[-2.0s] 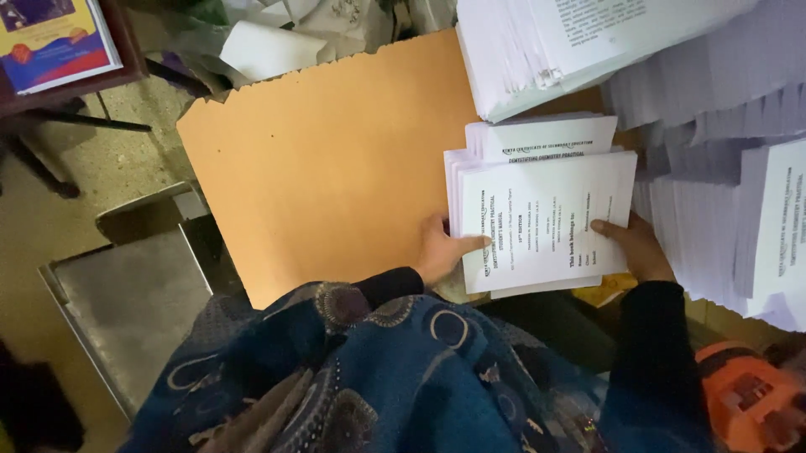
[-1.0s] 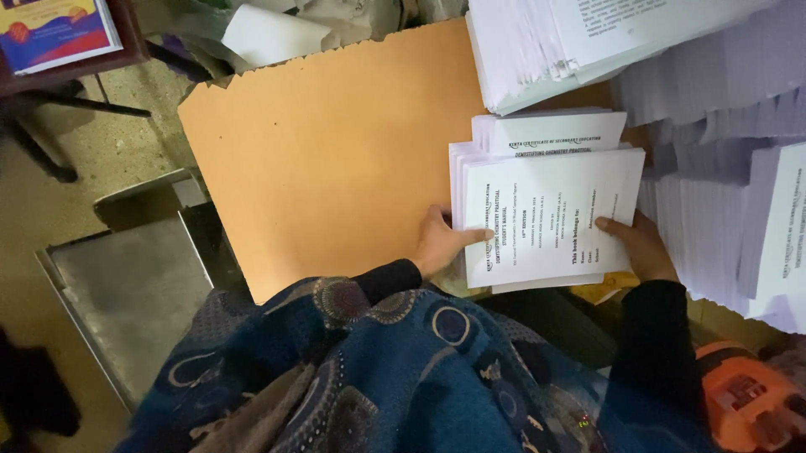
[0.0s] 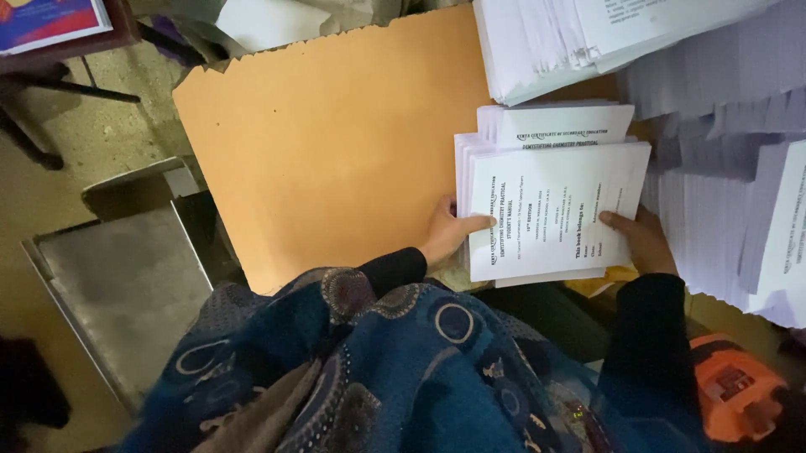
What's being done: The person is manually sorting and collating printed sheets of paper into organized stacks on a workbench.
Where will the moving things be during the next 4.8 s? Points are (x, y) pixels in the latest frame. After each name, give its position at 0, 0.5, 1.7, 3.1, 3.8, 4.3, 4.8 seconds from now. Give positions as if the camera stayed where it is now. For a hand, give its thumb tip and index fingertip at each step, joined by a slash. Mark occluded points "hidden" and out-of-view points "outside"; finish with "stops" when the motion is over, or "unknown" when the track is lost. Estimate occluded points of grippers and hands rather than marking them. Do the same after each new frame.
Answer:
criss-crossed stack of printed sheets: (554, 208) (520, 214) (351, 131) (340, 125) stops
left hand: (492, 222)/(467, 198) (461, 226)/(435, 209) (292, 163)/(282, 154) unknown
right hand: (599, 213)/(606, 198) (550, 216)/(583, 210) (400, 139)/(431, 130) (597, 398)/(630, 378) outside/(798, 305) outside outside

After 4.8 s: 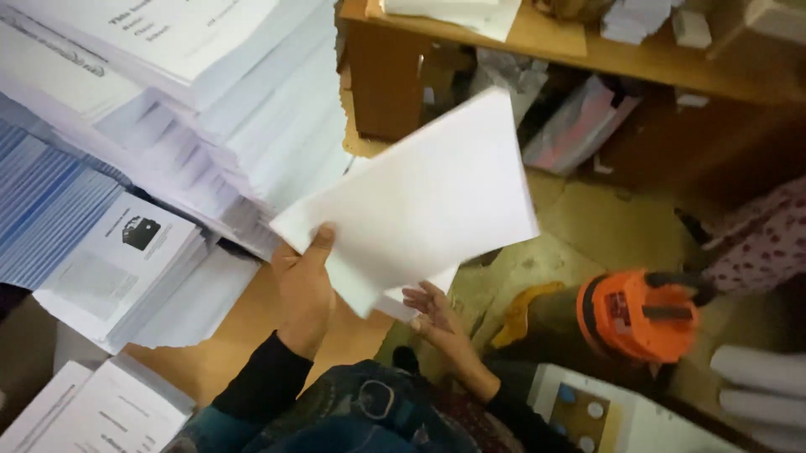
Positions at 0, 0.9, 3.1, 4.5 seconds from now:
bundle of printed manual sheets: (409, 201) (418, 236) (391, 238) (422, 195)
left hand: (333, 226)/(329, 203) (379, 294)/(369, 265) (387, 280)/(391, 263) (363, 219)/(341, 205)
right hand: (414, 318)/(418, 289) (428, 260)/(442, 242) unknown

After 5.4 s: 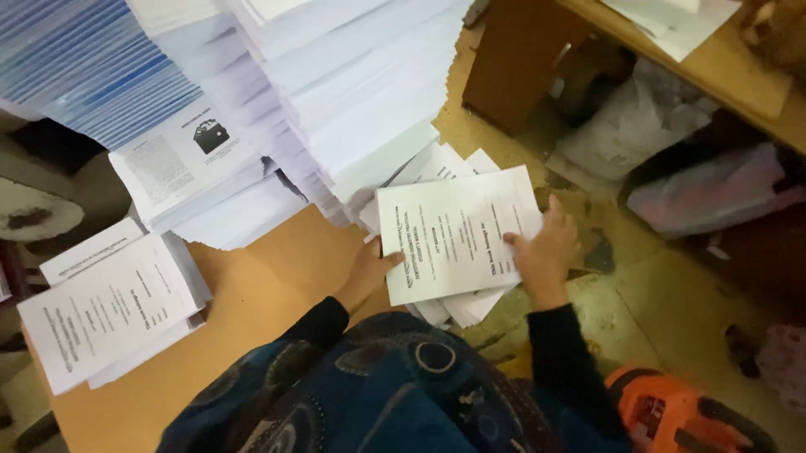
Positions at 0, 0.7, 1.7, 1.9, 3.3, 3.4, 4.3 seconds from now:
bundle of printed manual sheets: (458, 234) (461, 229) (166, 337) (129, 346) (104, 296) stops
left hand: (409, 253)/(399, 236) (403, 252)/(395, 234) (49, 370)/(67, 345) (24, 367)/(44, 343) (28, 359)/(18, 344) (43, 354)/(43, 338) (101, 324)/(101, 309)
right hand: (499, 232)/(542, 200) (527, 218)/(538, 185) (218, 330)/(228, 300) (168, 337)/(169, 319) (148, 323)/(162, 306) (152, 322)/(166, 305) (256, 334)/(266, 318)

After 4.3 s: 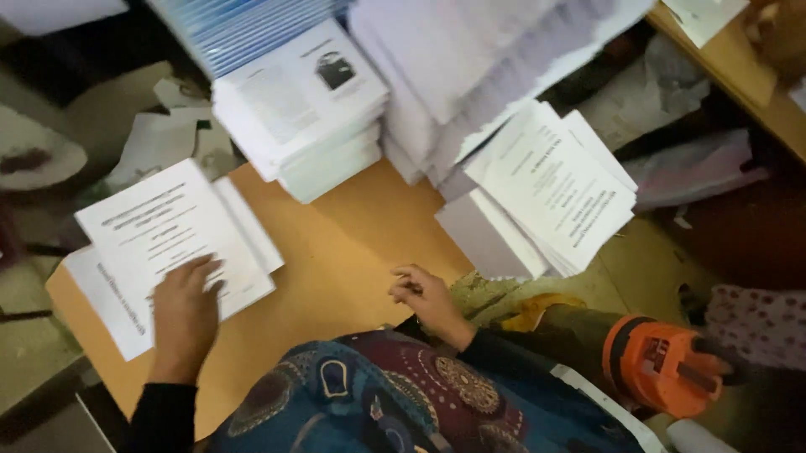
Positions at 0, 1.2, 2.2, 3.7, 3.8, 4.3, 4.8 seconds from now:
bundle of printed manual sheets: (554, 186) (568, 192) (568, 207) (621, 166) (610, 171) (616, 194) (594, 212)
left hand: (222, 280)/(223, 263) (536, 255)/(556, 233) (549, 226)/(527, 233) (609, 168)/(590, 143) (601, 184)/(584, 150) (624, 172)/(635, 168) (551, 203)/(553, 152)
right hand: (394, 287)/(393, 272) (662, 203)/(656, 195) (636, 257)/(643, 245) (671, 192)/(691, 173) (649, 196)/(671, 177) (743, 215)/(671, 191) (650, 243)/(651, 240)

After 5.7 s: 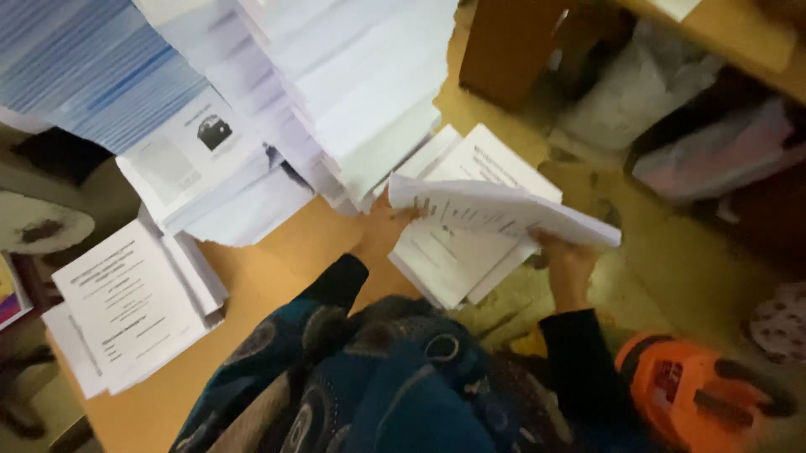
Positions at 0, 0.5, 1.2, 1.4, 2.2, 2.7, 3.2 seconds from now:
bundle of printed manual sheets: (501, 211) (470, 218) (465, 217) (464, 228) (162, 334) (113, 303) (111, 304)
left hand: (432, 204)/(417, 177) (423, 236)/(410, 218) (423, 236)/(410, 222) (407, 250)/(405, 234) (95, 379)/(93, 365) (76, 343)/(72, 345) (71, 343)/(68, 345)
right hand: (536, 228)/(561, 218) (513, 219)/(555, 184) (510, 195)/(532, 164) (533, 213)/(556, 184) (223, 305)/(234, 286) (143, 286)/(148, 272) (149, 284)/(153, 271)

